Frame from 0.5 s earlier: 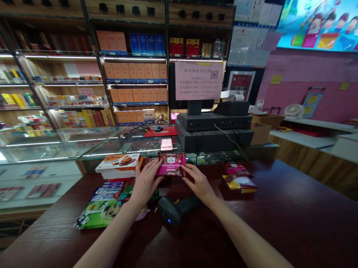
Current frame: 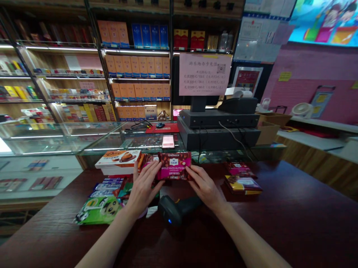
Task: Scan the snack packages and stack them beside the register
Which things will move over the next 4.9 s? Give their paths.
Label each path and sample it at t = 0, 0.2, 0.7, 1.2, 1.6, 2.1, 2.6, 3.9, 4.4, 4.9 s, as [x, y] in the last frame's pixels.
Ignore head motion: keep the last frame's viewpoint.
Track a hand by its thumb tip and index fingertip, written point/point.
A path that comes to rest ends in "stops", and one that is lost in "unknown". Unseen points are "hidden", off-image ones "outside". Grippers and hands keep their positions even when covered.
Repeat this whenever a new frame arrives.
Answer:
magenta chocolate packet: [174, 166] [174, 168] [174, 176] [177, 173] [178, 176] [175, 176] [165, 171] [149, 164] stops
black handheld barcode scanner: [177, 208] [177, 208] [177, 208] [177, 208] [177, 208] [177, 208] [177, 208] [175, 203] [179, 182] [178, 182]
left hand: [161, 178]/[163, 162] [160, 179]/[162, 163] [160, 178]/[162, 173] [163, 176]/[160, 163] [168, 186]/[169, 163] [163, 185]/[170, 165] [157, 181]/[162, 162] [143, 175]/[145, 156] stops
right hand: [192, 179]/[186, 166] [192, 181]/[186, 168] [192, 178]/[186, 176] [191, 171]/[193, 180] [190, 170]/[191, 179] [187, 169]/[187, 178] [187, 171]/[185, 167] [185, 214]/[175, 193] [183, 194]/[180, 177] [184, 194]/[181, 179]

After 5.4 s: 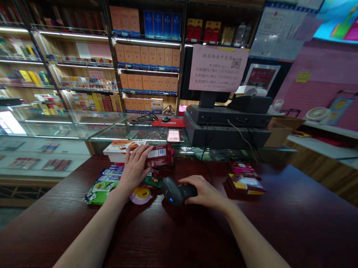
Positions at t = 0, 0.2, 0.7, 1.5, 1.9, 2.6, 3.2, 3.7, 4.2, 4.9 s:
magenta chocolate packet: [157, 156] [157, 156] [157, 156] [174, 164] [177, 166] [178, 163] [177, 161] [178, 159] [186, 157] [228, 155]
left hand: [148, 165]/[152, 146] [148, 165]/[152, 146] [149, 164]/[152, 147] [164, 171]/[170, 154] [163, 172]/[170, 154] [164, 169]/[163, 149] [160, 169]/[162, 151] [164, 168]/[168, 154] [168, 166]/[177, 155] [209, 161]/[217, 154]
right hand: [185, 204]/[179, 184] [185, 207]/[178, 189] [185, 209]/[178, 191] [190, 167]/[187, 162] [190, 167]/[189, 174] [192, 165]/[189, 172] [195, 173]/[188, 159] [189, 175]/[188, 155] [198, 173]/[195, 154] [238, 172]/[237, 153]

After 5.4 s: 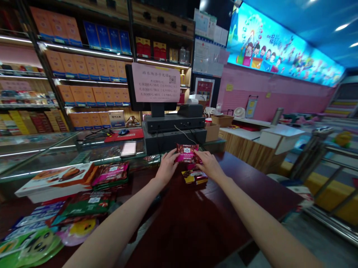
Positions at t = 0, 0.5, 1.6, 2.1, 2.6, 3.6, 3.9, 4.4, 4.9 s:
magenta chocolate packet: [187, 153] [193, 155] [194, 160] [194, 161] stops
left hand: [176, 162]/[181, 154] [181, 162]/[188, 155] [186, 163]/[190, 159] [185, 165]/[189, 160] [190, 165]/[191, 163] [182, 167]/[185, 165] [171, 170]/[176, 169] [140, 175]/[148, 172] [112, 179]/[120, 172]
right hand: [198, 163]/[194, 151] [204, 163]/[197, 152] [206, 166]/[197, 158] [205, 167]/[197, 159] [206, 167]/[198, 160] [204, 165]/[196, 160] [192, 166]/[183, 162] [168, 171]/[159, 167] [144, 179]/[135, 173]

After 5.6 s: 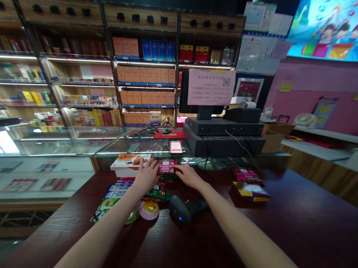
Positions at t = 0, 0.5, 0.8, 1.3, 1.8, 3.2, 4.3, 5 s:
magenta chocolate packet: [166, 165] [170, 167] [173, 168] [176, 169] [184, 165] [189, 177] stops
left hand: [158, 175]/[163, 165] [162, 177]/[162, 167] [170, 177]/[167, 166] [169, 175]/[169, 169] [169, 176]/[176, 163] [173, 179]/[176, 176] [181, 183]/[178, 169] [180, 188]/[177, 162]
right hand: [177, 172]/[172, 167] [182, 173]/[177, 168] [186, 176]/[181, 169] [189, 179]/[184, 169] [201, 179]/[195, 165] [206, 181]/[202, 179] [205, 173]/[206, 176] [204, 173]/[206, 176]

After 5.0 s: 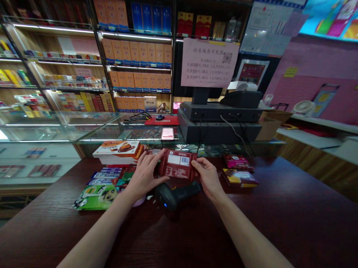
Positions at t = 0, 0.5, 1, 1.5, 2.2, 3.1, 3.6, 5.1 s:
magenta chocolate packet: [178, 165] [173, 167] [169, 167] [164, 163] [157, 158] stops
black handheld barcode scanner: [175, 194] [175, 194] [175, 194] [175, 194] [175, 194] [175, 184] [183, 172] [172, 194]
left hand: [167, 176]/[164, 150] [161, 175]/[168, 155] [159, 174]/[164, 151] [155, 171]/[159, 151] [151, 168]/[153, 148] [150, 167]/[153, 148] stops
right hand: [192, 161]/[194, 164] [186, 163]/[189, 165] [184, 162]/[184, 162] [185, 164]/[183, 159] [186, 205]/[176, 176] [182, 193]/[175, 177] [188, 184]/[183, 168] [181, 206]/[173, 188]

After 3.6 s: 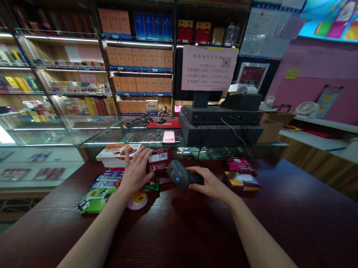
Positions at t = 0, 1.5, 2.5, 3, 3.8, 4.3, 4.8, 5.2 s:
magenta chocolate packet: [157, 159] [157, 160] [167, 162] [173, 167] stops
black handheld barcode scanner: [184, 175] [174, 197] stops
left hand: [150, 169]/[153, 150] [150, 168]/[152, 150] [158, 170]/[162, 151] [162, 173]/[169, 155] [163, 174]/[167, 152] [158, 164]/[157, 151] [156, 165]/[160, 165] [155, 166]/[160, 165]
right hand: [190, 187]/[185, 171] [183, 209]/[174, 191] [187, 170]/[186, 161] [185, 170]/[186, 167] [185, 170]/[188, 171] [187, 168]/[191, 171] [191, 168]/[188, 167] [193, 168]/[189, 165]

